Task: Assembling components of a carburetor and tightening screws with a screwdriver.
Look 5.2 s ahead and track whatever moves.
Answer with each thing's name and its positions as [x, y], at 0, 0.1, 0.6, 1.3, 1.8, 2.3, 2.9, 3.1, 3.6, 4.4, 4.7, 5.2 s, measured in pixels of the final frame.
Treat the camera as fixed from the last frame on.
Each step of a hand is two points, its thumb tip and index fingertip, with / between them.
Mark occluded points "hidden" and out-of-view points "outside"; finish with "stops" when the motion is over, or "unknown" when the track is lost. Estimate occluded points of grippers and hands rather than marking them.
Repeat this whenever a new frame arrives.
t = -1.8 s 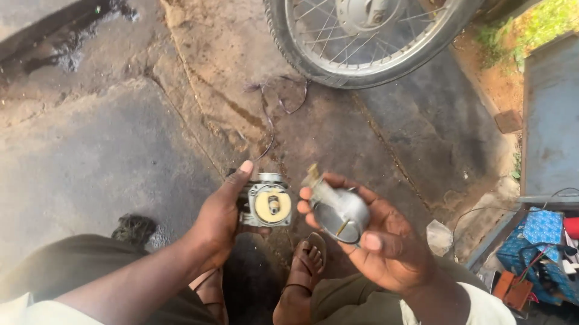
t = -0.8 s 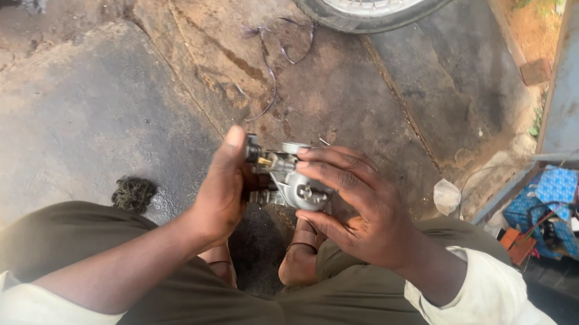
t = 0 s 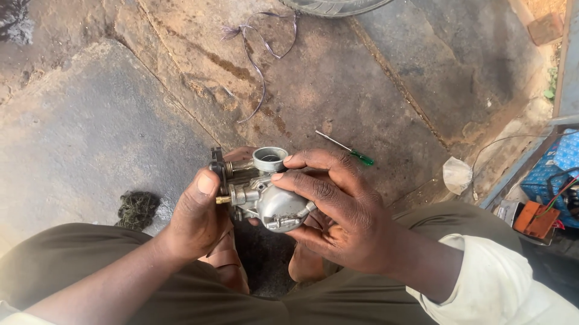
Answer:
metal carburetor body: [253, 183] [253, 184] [252, 183] [248, 180] [221, 160] [223, 159] [220, 170] [227, 163] [238, 147] [252, 172] [244, 164] [240, 164]
silver carburetor float bowl: [283, 208] [283, 208] [279, 210] [273, 204] [248, 171] [254, 177] [252, 193] [260, 180] [271, 156] [252, 138] [237, 129] [238, 130]
left hand: [204, 178]/[258, 154] [204, 179]/[257, 154] [227, 201]/[260, 154] [269, 224]/[267, 167] [232, 182]/[254, 165] [262, 201]/[256, 147] [238, 212]/[257, 174] [264, 204]/[254, 162] [268, 158]/[271, 160] [225, 130]/[264, 147] [203, 126]/[257, 132] [209, 127]/[253, 135]
right hand: [284, 234]/[279, 180] [283, 236]/[277, 180] [281, 238]/[272, 182] [269, 235]/[269, 177] [284, 233]/[292, 151] [293, 210]/[298, 135] [320, 169]/[328, 105] [323, 149]/[325, 133] [318, 174]/[328, 155] [326, 172]/[328, 171] [316, 147]/[315, 144] [275, 116]/[269, 106]

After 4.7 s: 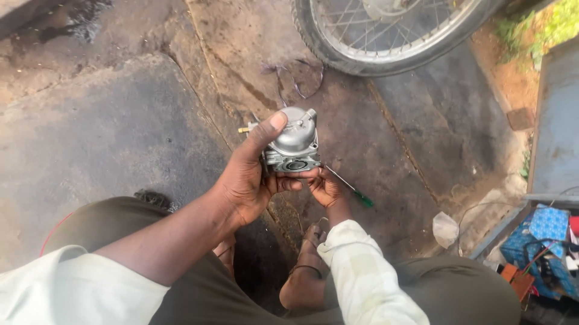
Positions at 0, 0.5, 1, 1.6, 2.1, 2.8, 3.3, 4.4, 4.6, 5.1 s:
silver carburetor float bowl: [293, 130] [292, 132] [318, 159] [320, 168] [319, 169] [322, 168] [324, 170] stops
small metal screw: hidden hidden [346, 177] [331, 178] [324, 182] [332, 183] hidden hidden hidden hidden
small metal screw: hidden hidden [393, 190] hidden hidden [368, 196] stops
left hand: [276, 120]/[301, 138] [280, 122]/[295, 140] [312, 155]/[317, 165] [317, 166]/[317, 176] [319, 165]/[320, 180] [324, 166]/[322, 179] [331, 173]/[326, 176] [331, 175]/[323, 180] [332, 176]/[324, 180] [333, 175]/[327, 175]
right hand: [319, 170]/[319, 167] [311, 130]/[303, 122] [358, 183]/[361, 173] [340, 186]/[345, 180] [341, 188]/[341, 182] [340, 192]/[348, 185] [339, 195]/[349, 190] [337, 198]/[350, 184] [340, 195]/[351, 190] [344, 196]/[351, 192]

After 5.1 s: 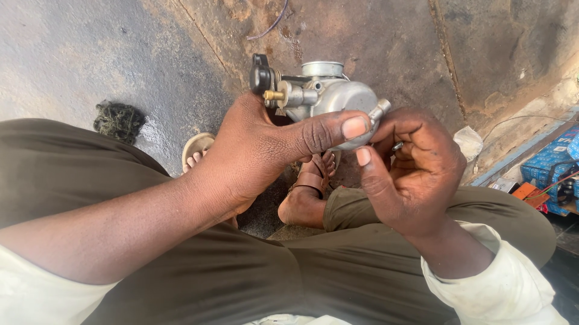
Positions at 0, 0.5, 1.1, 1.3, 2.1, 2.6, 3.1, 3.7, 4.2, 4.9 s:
metal carburetor body: [305, 92] [305, 89] [307, 121] [307, 121] [303, 120] [306, 125] [320, 171] [329, 177] [327, 166] [330, 156]
silver carburetor float bowl: [348, 112] [347, 109] [349, 115] [350, 115] [347, 112] [349, 113] [354, 189] [353, 204] [349, 186] [352, 175]
small metal screw: [398, 147] [397, 145] [402, 146] [403, 146] [401, 144] [401, 117] [411, 112] [353, 174] [347, 165] [344, 155]
left hand: [362, 128]/[344, 115] [359, 122]/[341, 112] [320, 79]/[337, 107] [314, 72]/[339, 102] [309, 71]/[333, 96] [313, 89]/[333, 109] [318, 139]/[344, 165] [325, 157]/[329, 157] [331, 152]/[323, 155] [326, 140]/[320, 158]
right hand: [367, 147]/[378, 140] [366, 145]/[377, 136] [364, 149]/[380, 139] [363, 151]/[383, 131] [360, 146]/[378, 135] [405, 136]/[401, 99] [418, 120]/[419, 107] [367, 181]/[373, 169] [355, 177]/[365, 158] [352, 160]/[362, 133]

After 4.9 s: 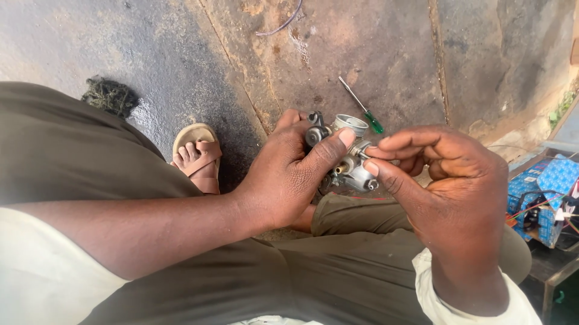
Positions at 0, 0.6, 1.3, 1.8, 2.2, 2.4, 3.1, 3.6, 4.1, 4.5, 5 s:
metal carburetor body: [344, 155] [343, 145] [340, 143] [339, 144] [324, 92] [339, 100] [332, 137] [278, 58] [299, 67] [303, 69] [311, 76]
silver carburetor float bowl: [364, 176] [362, 166] [358, 166] [361, 164] [369, 120] [383, 124] [351, 166] [327, 82] [330, 99] [329, 103] [326, 115]
green screwdriver handle: [374, 122] [374, 122] [374, 122] [374, 122] [377, 96] [379, 80] [386, 25] [525, 221] [519, 203] [526, 209] [503, 233]
steel screwdriver shaft: [353, 94] [353, 94] [353, 94] [353, 94] [353, 67] [353, 50] outside [445, 110] [439, 138] [430, 131] [417, 142]
small metal screw: [365, 155] [357, 143] [357, 141] [358, 145] hidden hidden hidden [309, 61] [330, 83] [329, 86] [332, 94]
left hand: [347, 138]/[330, 156] [342, 132]/[330, 142] [337, 127]/[328, 149] [338, 119]/[329, 140] [255, 17]/[321, 29] [313, 65]/[352, 56] [354, 194]/[331, 138] [340, 144]/[312, 68] [338, 135]/[288, 48] [337, 135]/[290, 35] [331, 129]/[284, 43]
right hand: [372, 161]/[386, 136] [366, 146]/[372, 138] [364, 143]/[370, 136] [384, 128]/[384, 127] [380, 73]/[381, 72] [356, 65]/[355, 69] [388, 17]/[375, 28] [485, 208]/[512, 194] [500, 218]/[501, 216] [489, 218]/[486, 209] [452, 218]/[485, 197]

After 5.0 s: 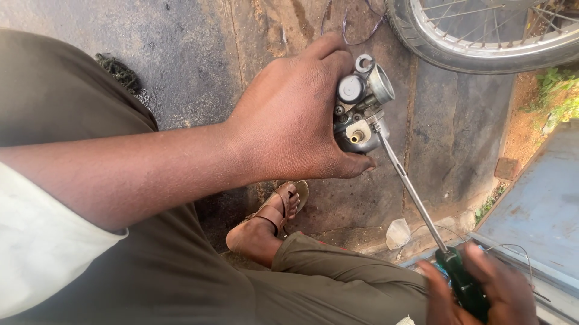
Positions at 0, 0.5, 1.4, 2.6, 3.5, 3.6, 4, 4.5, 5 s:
metal carburetor body: [364, 107] [365, 110] [359, 109] [364, 91] [378, 146] [390, 142] [426, 136] [419, 125] outside
silver carburetor float bowl: [365, 141] [363, 145] [363, 141] [373, 126] [394, 123] [404, 114] [407, 117] [410, 95] outside
green screwdriver handle: [464, 283] [453, 277] [432, 261] [410, 236] [355, 192] [399, 183] [378, 162] [398, 178] [339, 89]
steel screwdriver shaft: [412, 190] [404, 187] [390, 185] [366, 170] [438, 223] [407, 277] [339, 190] [365, 202] [395, 215]
small metal screw: [376, 125] [376, 129] [370, 132] [368, 116] hidden hidden hidden hidden hidden
left hand: [365, 155]/[350, 75] [360, 159]/[351, 76] [355, 157]/[352, 82] [366, 152]/[369, 70] [431, 107]/[383, 113] [445, 98]/[394, 112] [447, 103]/[408, 104] [441, 79]/[411, 78] outside
right hand: [429, 261]/[460, 246] [429, 258]/[437, 257] [396, 236]/[437, 226] [380, 233]/[407, 210] [391, 213]/[374, 202] [407, 226]/[384, 212] [353, 204]/[346, 175] [328, 188]/[314, 216] [413, 225]/[400, 210]

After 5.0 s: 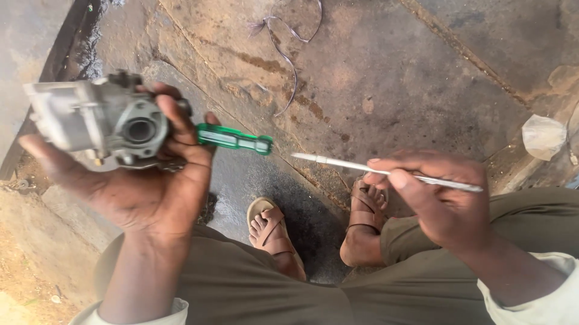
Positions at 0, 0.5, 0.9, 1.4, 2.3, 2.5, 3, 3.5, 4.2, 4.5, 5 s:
metal carburetor body: [134, 122] [125, 126] [138, 128] [277, 162] [242, 130] [240, 129] [238, 132] [253, 132] [262, 145] [260, 142] [261, 139]
silver carburetor float bowl: [65, 116] [53, 122] [73, 122] [239, 158] [274, 144] [271, 142] [266, 144] [280, 146] [285, 160] [284, 156] [290, 152]
green screwdriver handle: [234, 139] [230, 144] [241, 147] [336, 179] [421, 201] [411, 202] [415, 200] [455, 208] [494, 168] [571, 146] outside
steel screwdriver shaft: [386, 172] [370, 173] [370, 177] [445, 182] [354, 155] [340, 159] [346, 151] [361, 153] [381, 141] [432, 117] [464, 122]
left hand: [35, 154]/[127, 112] [14, 153]/[126, 106] [34, 158]/[143, 110] [188, 162]/[287, 140] [281, 166]/[227, 116] [282, 168]/[229, 115] [276, 166]/[227, 119] [290, 168]/[250, 125] [297, 178]/[273, 164] [297, 172]/[270, 147] [301, 176]/[273, 136]
right hand: [393, 176]/[378, 168] [395, 184]/[376, 174] [391, 188]/[369, 176] [364, 191]/[353, 181] [394, 204]/[393, 166] [390, 203]/[389, 170] [396, 196]/[399, 171] [455, 215]/[455, 182] [455, 191]/[453, 154] [444, 171]/[444, 152] [542, 161]/[546, 140]

